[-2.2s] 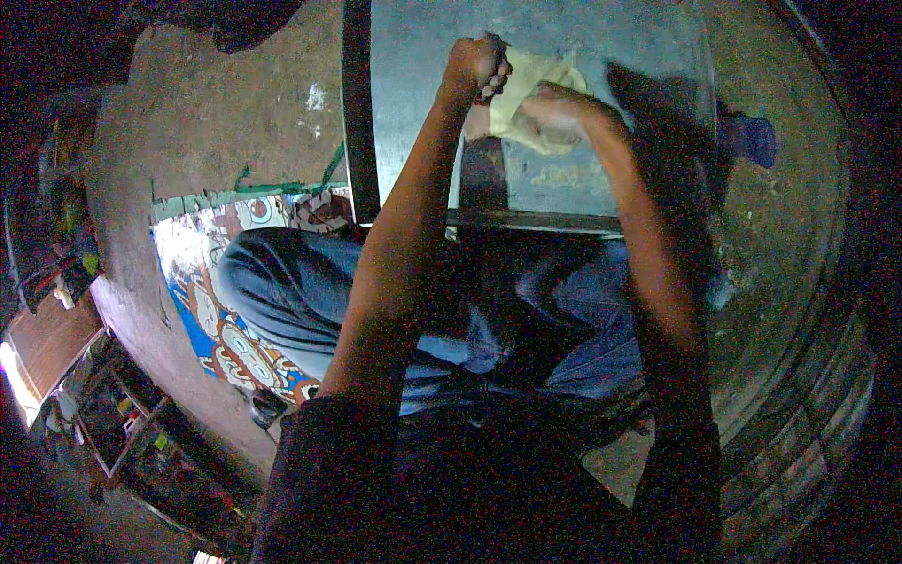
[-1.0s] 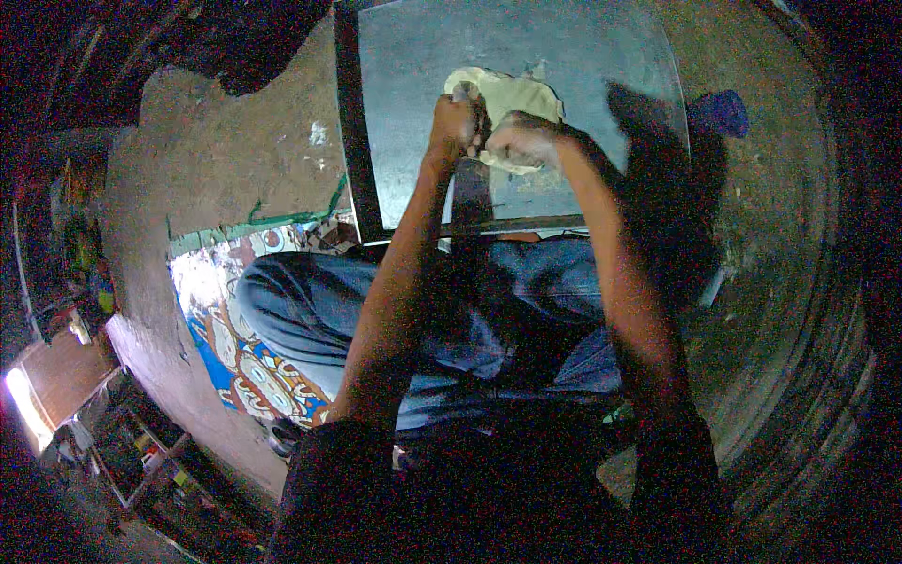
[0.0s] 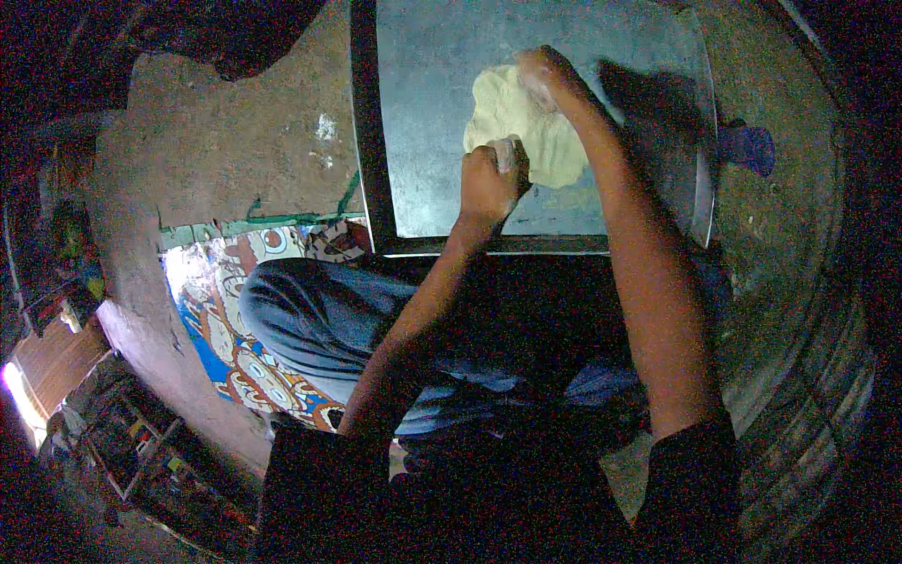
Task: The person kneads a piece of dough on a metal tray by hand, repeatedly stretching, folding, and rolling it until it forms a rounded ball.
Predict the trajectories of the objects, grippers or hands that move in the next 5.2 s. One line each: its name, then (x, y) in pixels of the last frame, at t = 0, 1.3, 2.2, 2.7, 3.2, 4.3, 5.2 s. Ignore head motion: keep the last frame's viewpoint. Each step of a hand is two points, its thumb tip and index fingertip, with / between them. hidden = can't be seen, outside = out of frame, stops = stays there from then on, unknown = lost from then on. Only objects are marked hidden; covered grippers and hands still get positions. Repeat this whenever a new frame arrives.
left hand: (521, 148)/(508, 162) (510, 77)/(498, 92) (492, 105)/(499, 129) (507, 104)/(504, 129) (489, 88)/(497, 128) (495, 90)/(506, 114) (486, 60)/(496, 92)
right hand: (509, 61)/(518, 69) (508, 148)/(519, 138) (503, 199)/(512, 184) (562, 126)/(558, 133) (571, 100)/(561, 112) (475, 36)/(485, 55) (554, 28)/(539, 53)

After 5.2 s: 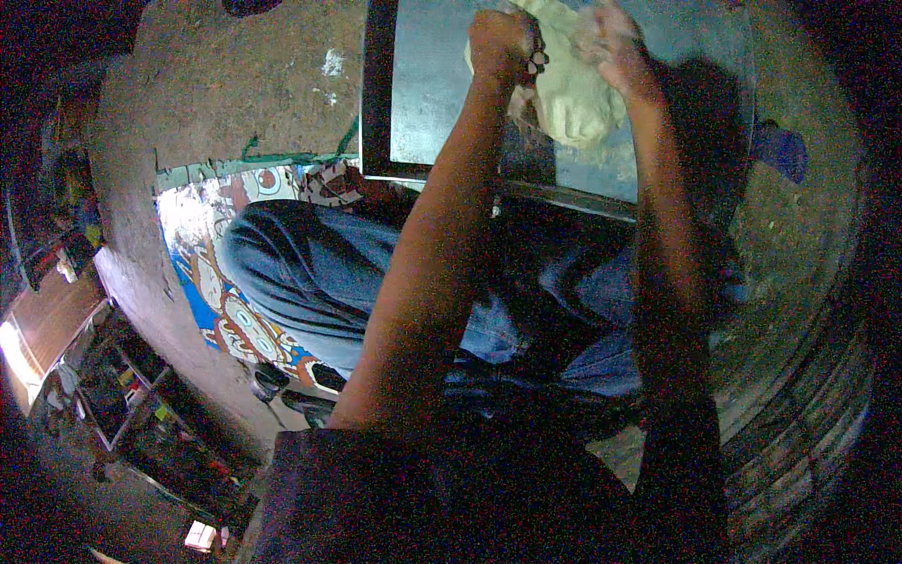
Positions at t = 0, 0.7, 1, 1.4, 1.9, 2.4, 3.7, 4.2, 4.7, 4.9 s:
pale yellow dough: (554, 73) (556, 74) (561, 83) (574, 84) (556, 66) (562, 68) (564, 59) (547, 66) (536, 70) (534, 67)
left hand: (527, 6)/(534, 41) outside outside/(556, 0) outside outside/(531, 25) outside/(535, 16) (528, 7)/(511, 25) (507, 13)/(514, 54) (540, 89)/(533, 77) (514, 70)/(505, 61)
right hand: outside/(586, 10) outside/(590, 1) (679, 28)/(659, 40) outside/(598, 36) outside/(597, 27) (603, 41)/(614, 83) (580, 129)/(591, 124) (543, 116)/(564, 109) (575, 86)/(583, 103) (556, 99)/(564, 112)

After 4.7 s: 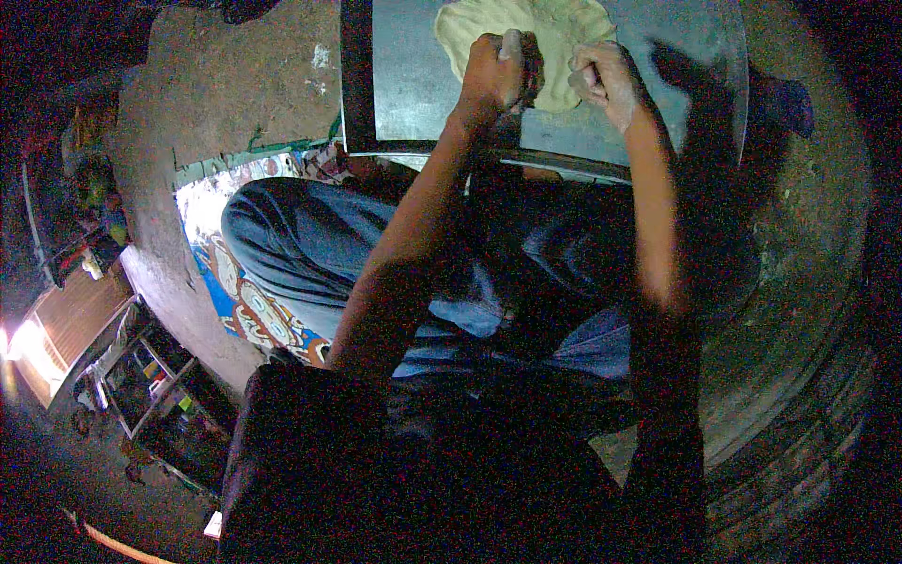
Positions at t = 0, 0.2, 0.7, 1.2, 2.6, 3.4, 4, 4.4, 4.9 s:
pale yellow dough: (530, 42) (529, 40) (529, 24) (522, 33) (546, 46) (556, 56) (553, 54) (557, 52) (546, 45)
left hand: (536, 61)/(530, 51) (511, 47)/(502, 39) (519, 31)/(516, 51) (569, 25)/(559, 16) outside outside outside outside outside/(484, 20)
right hand: (572, 54)/(583, 71) (553, 69)/(564, 83) (503, 91)/(522, 80) (512, 98)/(527, 95) outside/(596, 15) outside outside outside outside

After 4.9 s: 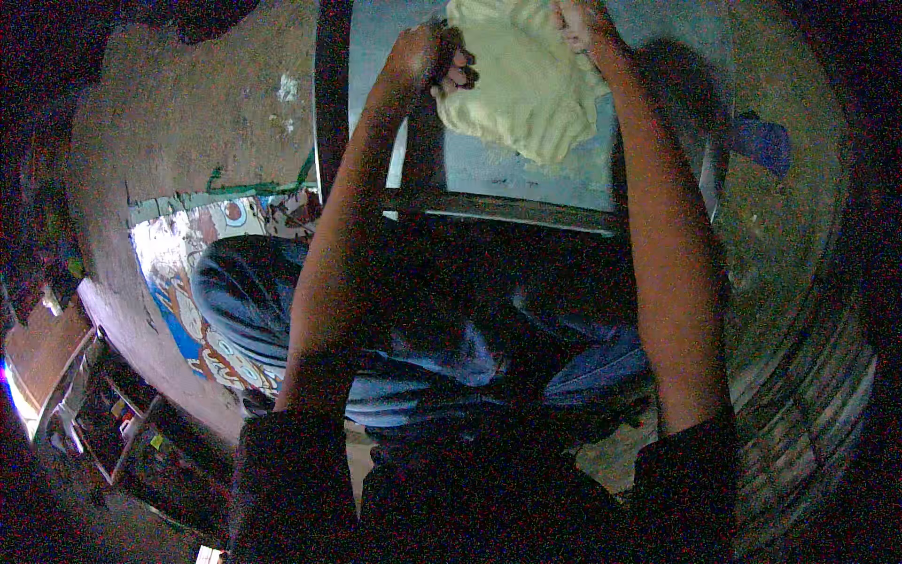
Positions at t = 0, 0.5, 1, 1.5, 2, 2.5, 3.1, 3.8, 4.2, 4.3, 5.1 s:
pale yellow dough: (521, 78) (518, 74) (522, 63) (515, 63) (510, 56) (507, 48) (505, 81) (523, 82) (506, 85) (496, 88) (491, 80)
left hand: (464, 21)/(465, 52) (459, 11)/(447, 39) (487, 43)/(479, 67) (528, 68)/(509, 87) (533, 69)/(507, 78) (534, 102)/(528, 117) (499, 155)/(478, 140) (480, 144)/(482, 126) (481, 142)/(476, 122) (478, 142)/(472, 120) (466, 100)/(455, 55)
right hand: outside/(556, 11) (542, 102)/(559, 114) (518, 118)/(535, 117) (596, 78)/(592, 95) (545, 39)/(548, 73) (543, 89)/(550, 103) (523, 146)/(535, 143) (501, 32)/outside (482, 36)/(528, 5) (475, 35)/(524, 6) (489, 70)/(513, 53)

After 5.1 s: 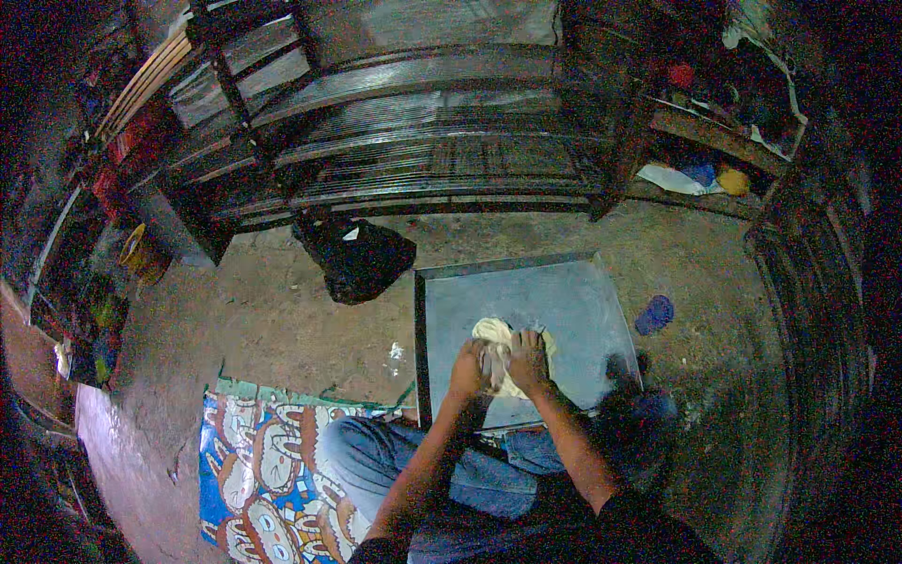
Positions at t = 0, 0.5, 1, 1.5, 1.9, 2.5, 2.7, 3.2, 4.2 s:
pale yellow dough: (505, 354) (510, 373) (501, 373) (507, 361) (522, 374) (509, 378) (516, 375) (526, 396) (514, 402)
left hand: (493, 366)/(486, 341) (507, 345)/(503, 330) (498, 331)/(490, 312) (505, 375)/(503, 346) (516, 374)/(503, 355) (506, 382)/(503, 355) (511, 392)/(509, 363) (516, 412)/(514, 387) (516, 423)/(507, 388)
right hand: (503, 349)/(514, 337) (519, 334)/(524, 331) (501, 360)/(505, 337) (509, 383)/(514, 353) (522, 333)/(524, 323) (520, 367)/(518, 355) (524, 380)/(527, 363) (536, 416)/(535, 391) (527, 413)/(529, 381)

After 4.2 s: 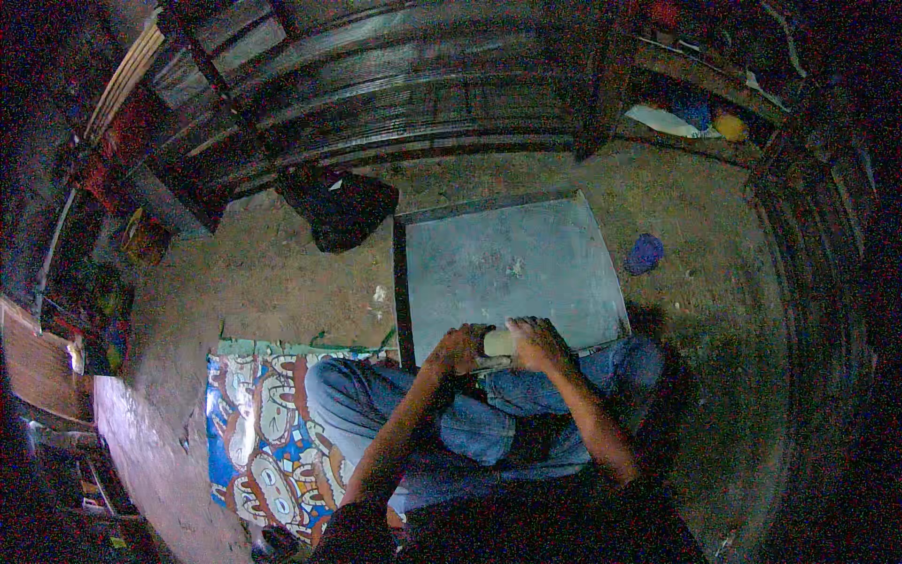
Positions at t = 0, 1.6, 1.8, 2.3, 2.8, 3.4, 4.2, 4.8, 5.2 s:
pale yellow dough: (499, 343) (501, 421) (506, 423) (511, 433) (509, 462) (576, 278) (493, 259) (486, 293) (481, 305)
left hand: (499, 364)/(491, 329) (440, 454)/(461, 431) (429, 453)/(448, 422) (414, 465)/(435, 426) (371, 491)/(404, 449) (452, 337)/(445, 238) (500, 275)/(503, 249) (487, 267)/(488, 259) (463, 257)/(466, 258)
right hand: (512, 355)/(514, 322) (557, 456)/(530, 427) (572, 459)/(540, 427) (615, 472)/(588, 429) (649, 451)/(635, 401) (606, 288)/(591, 265) (524, 241)/(517, 192) (495, 344)/(503, 308) (474, 337)/(496, 327)

